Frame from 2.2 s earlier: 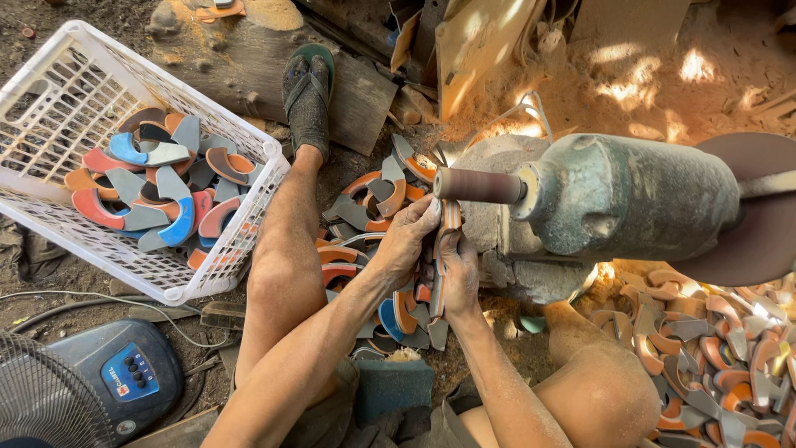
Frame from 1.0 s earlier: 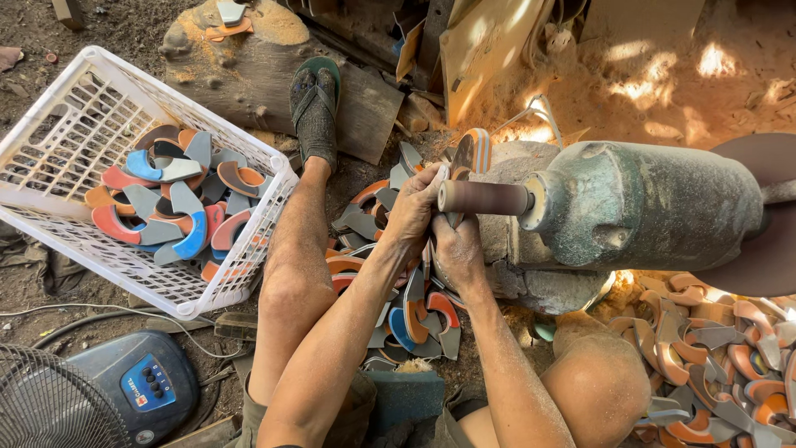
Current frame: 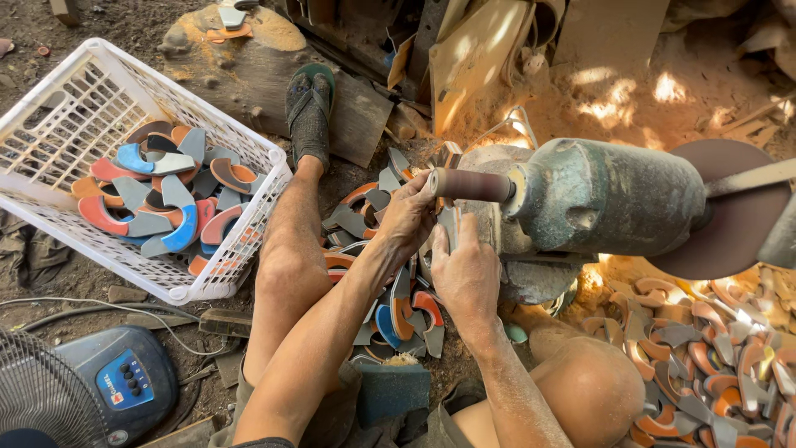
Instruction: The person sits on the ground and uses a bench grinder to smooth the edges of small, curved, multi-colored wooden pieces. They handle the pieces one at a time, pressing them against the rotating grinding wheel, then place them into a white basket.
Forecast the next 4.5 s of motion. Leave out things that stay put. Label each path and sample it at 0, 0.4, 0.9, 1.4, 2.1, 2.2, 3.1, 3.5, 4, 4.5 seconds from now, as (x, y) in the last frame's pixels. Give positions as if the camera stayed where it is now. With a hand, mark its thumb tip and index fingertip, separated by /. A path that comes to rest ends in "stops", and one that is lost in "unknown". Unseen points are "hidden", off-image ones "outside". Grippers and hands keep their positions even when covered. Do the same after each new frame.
curved orange and grey wooden piece: (448, 205) (451, 220) (451, 222) (452, 211) (449, 209) (448, 206) (446, 213) (443, 235) (434, 231) (442, 211)
left hand: (441, 178)/(450, 170) (437, 197)/(448, 194) (431, 195)/(447, 192) (442, 183)/(452, 181) (439, 174)/(451, 174) (439, 171)/(451, 171) (431, 187)/(443, 188) (422, 210)/(430, 213) (425, 170)/(435, 186) (433, 140)/(447, 140)
right hand: (440, 229)/(455, 229) (442, 243)/(454, 247) (453, 238)/(458, 242) (455, 235)/(460, 237) (452, 228)/(451, 227) (450, 222)/(451, 219) (458, 234)/(454, 235) (462, 256)/(458, 255) (450, 254)/(439, 264) (458, 221)/(432, 212)

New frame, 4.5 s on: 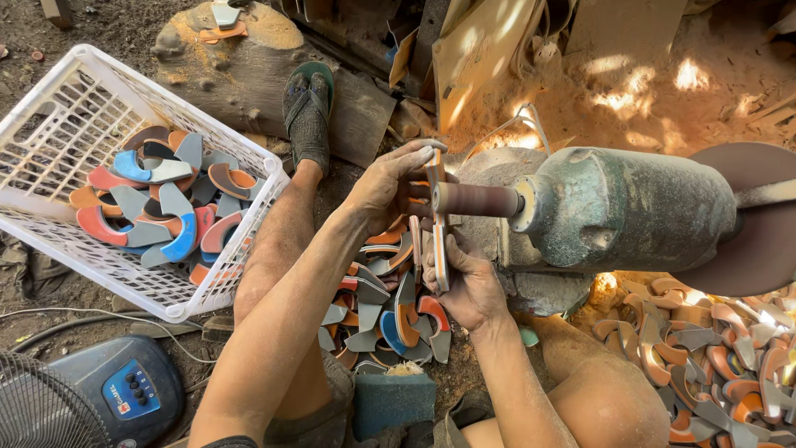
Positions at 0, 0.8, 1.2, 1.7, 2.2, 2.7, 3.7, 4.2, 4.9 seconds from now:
curved orange and grey wooden piece: (439, 224) (448, 236) (442, 216) (440, 219) (446, 239) (446, 259) (442, 265) (436, 219) (450, 175)
left hand: (426, 149)/(442, 146) (437, 170)/(452, 180) (418, 144)/(434, 145) (421, 145)/(438, 149) (435, 169)/(458, 186) (434, 204)/(455, 210) (435, 226)/(448, 218) (419, 206)/(438, 208) (432, 175)/(445, 180)
right hand: (456, 235)/(429, 225) (455, 255)/(435, 248) (455, 229)/(439, 215) (451, 229)/(434, 218) (445, 256)/(432, 248) (454, 269)/(437, 277) (453, 261)/(425, 289) (417, 250)/(422, 260) (414, 214)/(416, 224)

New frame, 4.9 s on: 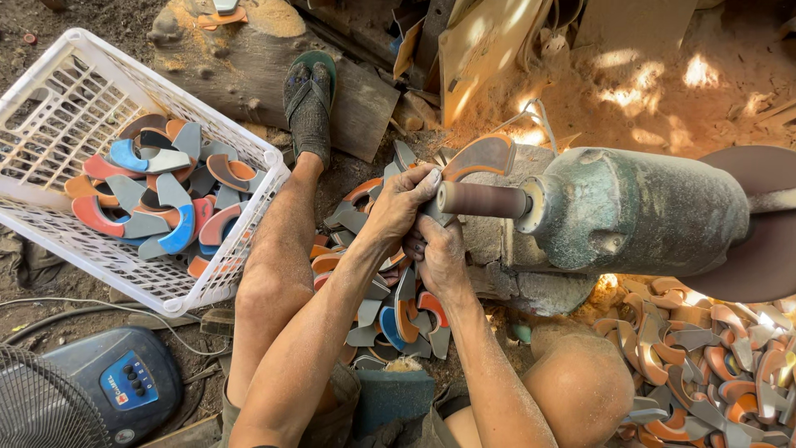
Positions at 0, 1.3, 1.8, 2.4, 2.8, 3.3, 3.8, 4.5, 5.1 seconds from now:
curved orange and grey wooden piece: (455, 174) (450, 181) (419, 206) (437, 225) (451, 230) (450, 216) (450, 220) (450, 222) (450, 236)
left hand: (437, 174)/(450, 179) (449, 189)/(464, 180) (415, 218)/(421, 203) (401, 187)/(409, 184) (444, 192)/(449, 179) (444, 167)/(454, 162) (444, 175)/(451, 165) (447, 181)/(455, 172) (449, 193)/(458, 182)
right hand: (417, 214)/(420, 224) (447, 222)/(450, 223) (477, 239)/(468, 226) (452, 266)/(442, 252) (427, 245)/(427, 256) (429, 225)/(430, 242) (428, 235)/(428, 253) (430, 241)/(435, 257) (430, 252)/(433, 272)

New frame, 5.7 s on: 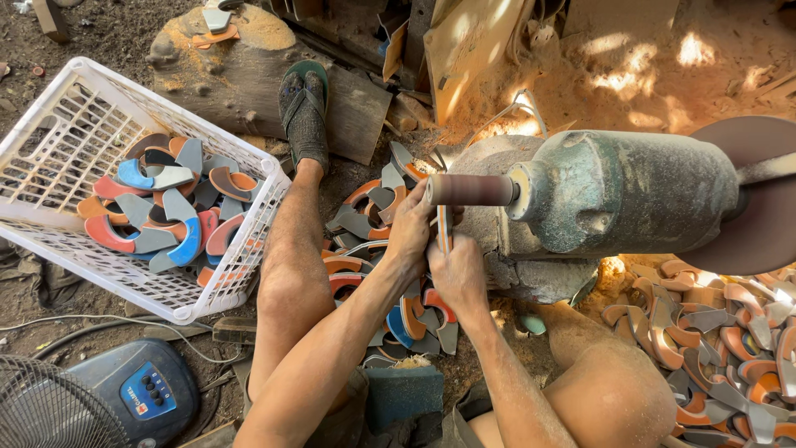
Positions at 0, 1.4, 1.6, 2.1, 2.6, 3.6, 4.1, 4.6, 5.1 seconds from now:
curved orange and grey wooden piece: (444, 228) (444, 211) (441, 224) (430, 237) (439, 246) (439, 239) (439, 254) (443, 252) (455, 231)
left hand: (441, 189)/(450, 182) (429, 161)/(436, 154) (431, 186)/(435, 174) (418, 197)/(421, 194) (429, 193)/(446, 193) (436, 183)/(451, 182) (437, 206)/(453, 203) (422, 204)/(446, 202) (447, 185)/(456, 172)
right hand: (436, 242)/(436, 255) (423, 209)/(420, 222) (421, 232)/(419, 243) (491, 234)/(447, 236) (447, 230)/(431, 241) (447, 217)/(433, 228) (449, 232)/(431, 250) (455, 240)/(444, 238) (470, 198)/(453, 205)

